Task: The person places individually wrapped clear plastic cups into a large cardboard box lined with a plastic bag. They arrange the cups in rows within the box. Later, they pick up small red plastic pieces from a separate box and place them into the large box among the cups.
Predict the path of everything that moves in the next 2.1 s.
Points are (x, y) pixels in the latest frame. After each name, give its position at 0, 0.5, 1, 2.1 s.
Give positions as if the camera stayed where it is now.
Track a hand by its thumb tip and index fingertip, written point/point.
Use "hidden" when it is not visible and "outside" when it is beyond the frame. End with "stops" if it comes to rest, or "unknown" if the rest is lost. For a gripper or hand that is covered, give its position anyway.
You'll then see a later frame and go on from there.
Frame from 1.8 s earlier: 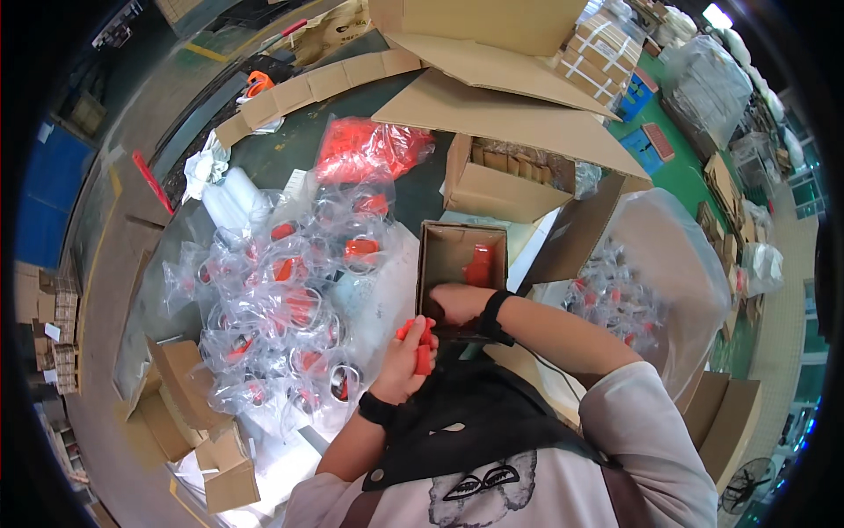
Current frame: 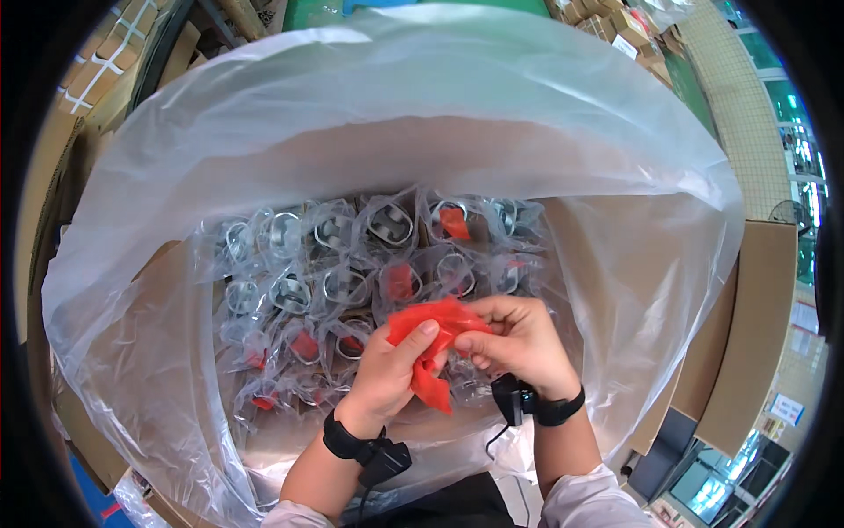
bunch of red plastic pieces: (425, 343) (414, 356) (345, 373) (280, 394)
small red plastic piece: (464, 318) (506, 217) stops
small red plastic piece: (454, 222) (454, 222) (410, 242) (316, 269)
left hand: (435, 323)/(448, 315) (428, 338)/(429, 311) (345, 346)/(353, 335) (275, 383)/(290, 361)
right hand: (458, 338)/(454, 319) (522, 245)/(524, 252) (409, 238)/(410, 241) (286, 373)/(298, 357)

